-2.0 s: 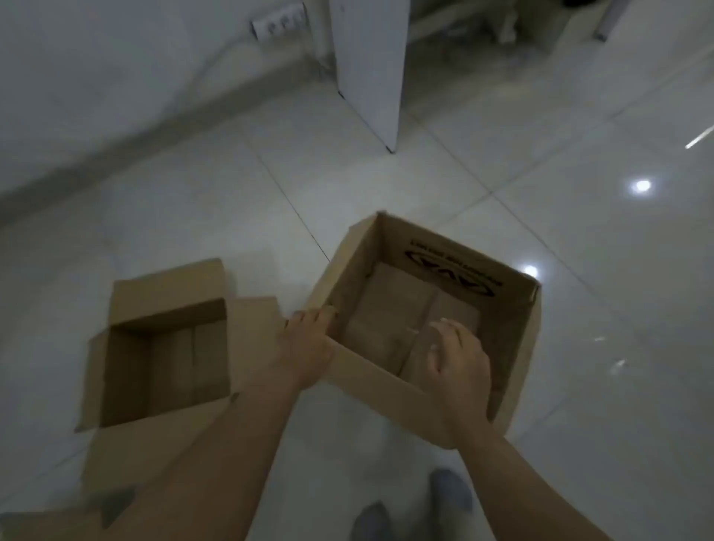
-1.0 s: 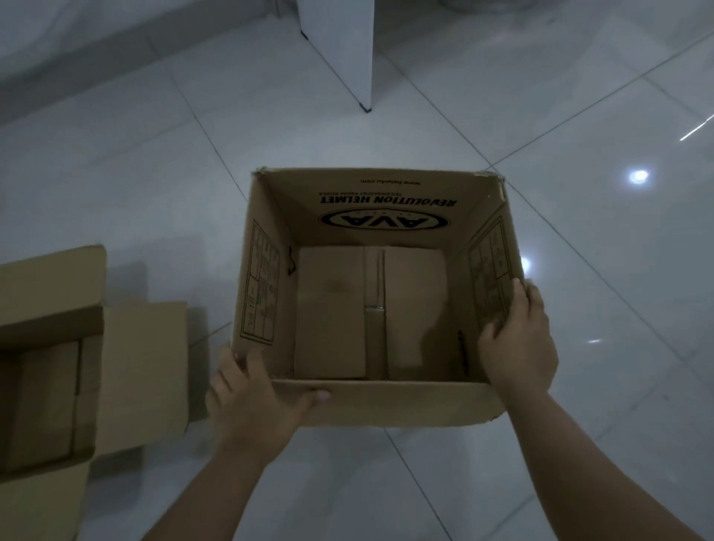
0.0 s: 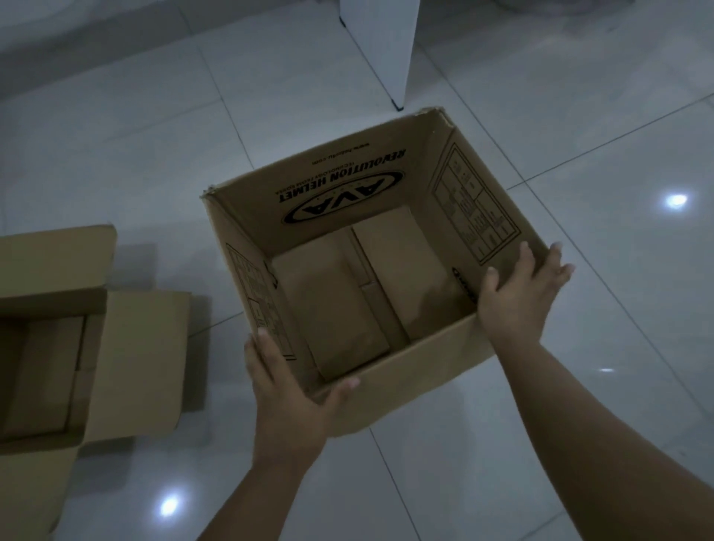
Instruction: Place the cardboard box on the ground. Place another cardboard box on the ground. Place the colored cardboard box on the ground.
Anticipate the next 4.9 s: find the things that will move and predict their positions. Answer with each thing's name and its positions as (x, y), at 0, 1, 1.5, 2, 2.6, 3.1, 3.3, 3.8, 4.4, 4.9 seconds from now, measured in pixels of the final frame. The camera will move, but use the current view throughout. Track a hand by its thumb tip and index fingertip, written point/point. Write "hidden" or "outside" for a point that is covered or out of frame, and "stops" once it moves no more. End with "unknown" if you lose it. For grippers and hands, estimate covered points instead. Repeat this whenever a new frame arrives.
large AVA helmet cardboard box: (374, 268) (407, 249) stops
medium plain cardboard box: (50, 374) (50, 374) (50, 374) (71, 353) (92, 354) (117, 329) (133, 327) (158, 354) (177, 331) (177, 331)
left hand: (358, 381)/(260, 327) (105, 486)/(105, 434) outside outside outside outside/(5, 464) outside (14, 501)/(10, 508) outside outside
right hand: (493, 270)/(527, 244) (243, 438)/(245, 389) outside (61, 427)/(94, 405) (74, 392)/(103, 369) (77, 422)/(125, 393) (98, 415)/(126, 402) (117, 452)/(136, 433) outside outside

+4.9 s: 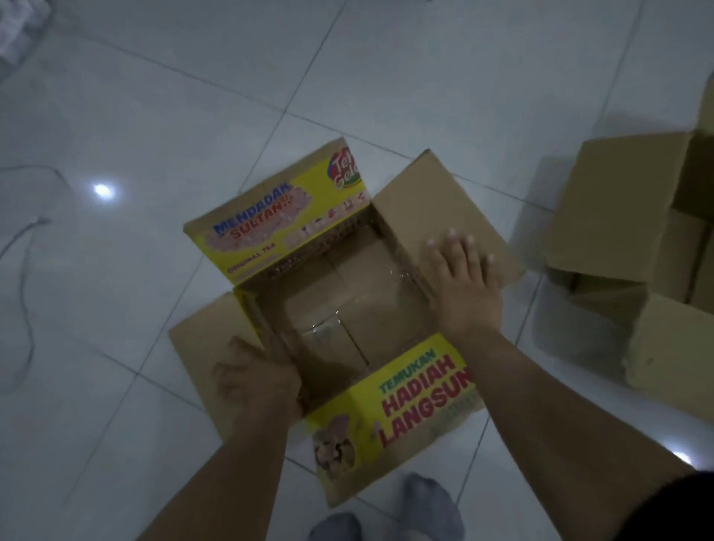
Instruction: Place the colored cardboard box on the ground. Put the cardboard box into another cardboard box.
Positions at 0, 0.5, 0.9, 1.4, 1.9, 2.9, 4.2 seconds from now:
medium plain cardboard box: (669, 257) (669, 257) (669, 257) (669, 257) (669, 257) (652, 271) outside
small yellow printed cardboard box: (340, 312) (358, 251) (393, 181) (393, 174) (383, 165) (325, 164) (325, 164)
left hand: (276, 340)/(235, 345) (290, 242)/(262, 218) (328, 156)/(323, 150) (375, 223)/(339, 203) (334, 186)/(343, 147) (642, 247)/(652, 245) outside
right hand: (443, 280)/(437, 232) (459, 276)/(460, 226) (473, 226)/(492, 182) (409, 234)/(432, 231) (478, 244)/(473, 213) outside outside

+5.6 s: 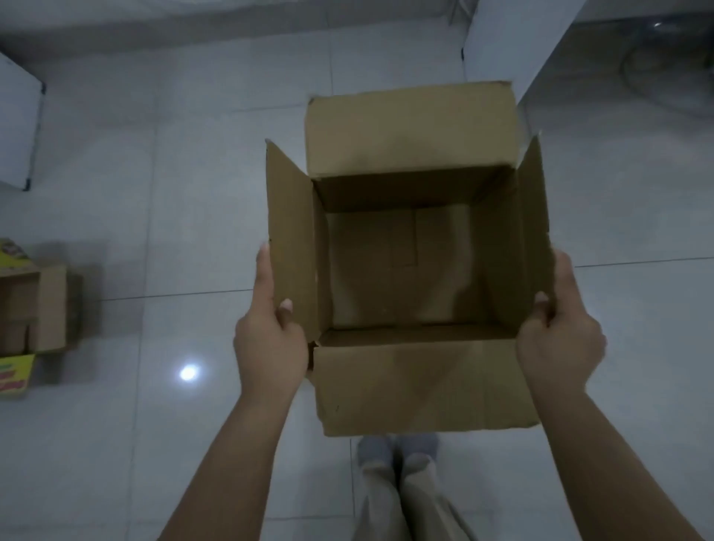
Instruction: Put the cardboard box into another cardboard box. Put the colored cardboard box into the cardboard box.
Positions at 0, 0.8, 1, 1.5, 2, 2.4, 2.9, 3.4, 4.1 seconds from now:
medium plain cardboard box: (415, 259) (402, 292) (398, 295) (403, 289) stops
left hand: (281, 302)/(256, 241) (319, 315)/(307, 274) (326, 310)/(315, 275) (314, 334)/(305, 293) (319, 334)/(315, 308) (248, 376)/(263, 354) outside outside outside
right hand: (545, 294)/(564, 248) (482, 313)/(493, 278) (468, 304)/(477, 270) (477, 316)/(494, 280) (459, 325)/(479, 288) (350, 324)/(354, 290) outside outside outside

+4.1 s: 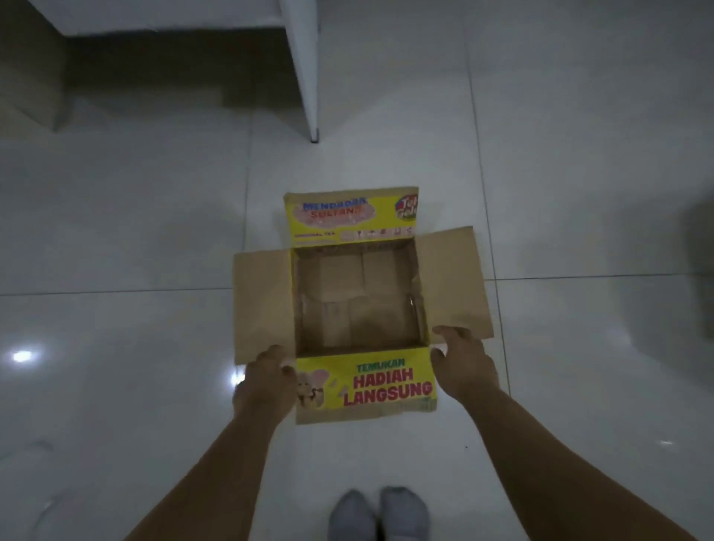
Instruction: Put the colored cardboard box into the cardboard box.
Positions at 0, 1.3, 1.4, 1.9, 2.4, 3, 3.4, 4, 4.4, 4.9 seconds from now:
small yellow printed cardboard box: (359, 299) (359, 302) (360, 301) (360, 295) (709, 294) hidden outside outside outside outside
left hand: (283, 367)/(284, 348) (300, 314)/(271, 285) (304, 316)/(272, 282) (285, 321)/(259, 269) unknown
right hand: (436, 346)/(437, 326) (418, 302)/(437, 284) (411, 306)/(438, 275) (434, 324)/(449, 262) unknown

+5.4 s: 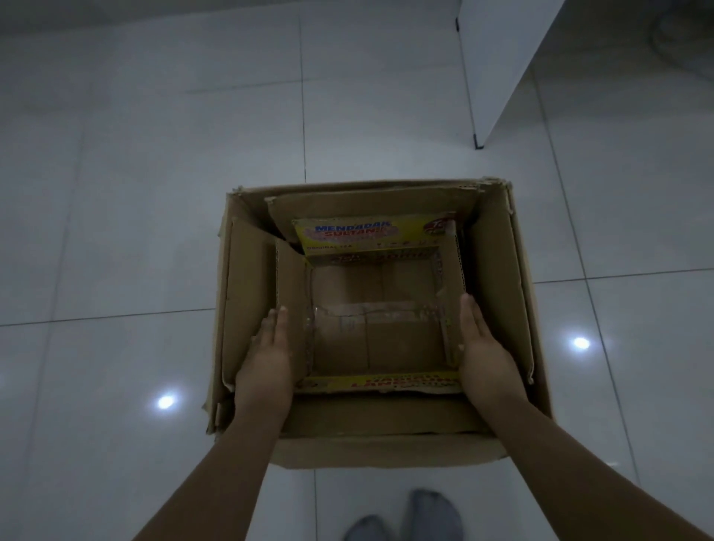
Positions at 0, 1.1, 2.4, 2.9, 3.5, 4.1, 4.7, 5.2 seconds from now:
large AVA helmet cardboard box: (377, 321) (377, 321) (369, 299) (364, 167) (381, 27) outside outside outside
medium plain cardboard box: (377, 315) (377, 315) (367, 286) (363, 143) outside outside outside outside
small yellow printed cardboard box: (374, 307) (372, 309) (368, 280) (362, 148) outside outside outside outside
left hand: (283, 349)/(276, 300) (355, 433)/(336, 380) (236, 338)/(229, 335) (244, 194)/(239, 191) (274, 35)/(271, 24) outside outside outside/(349, 3)
right hand: (477, 357)/(471, 292) (402, 329)/(417, 308) (506, 340)/(513, 287) (482, 182)/(489, 137) (483, 28)/outside outside outside outside

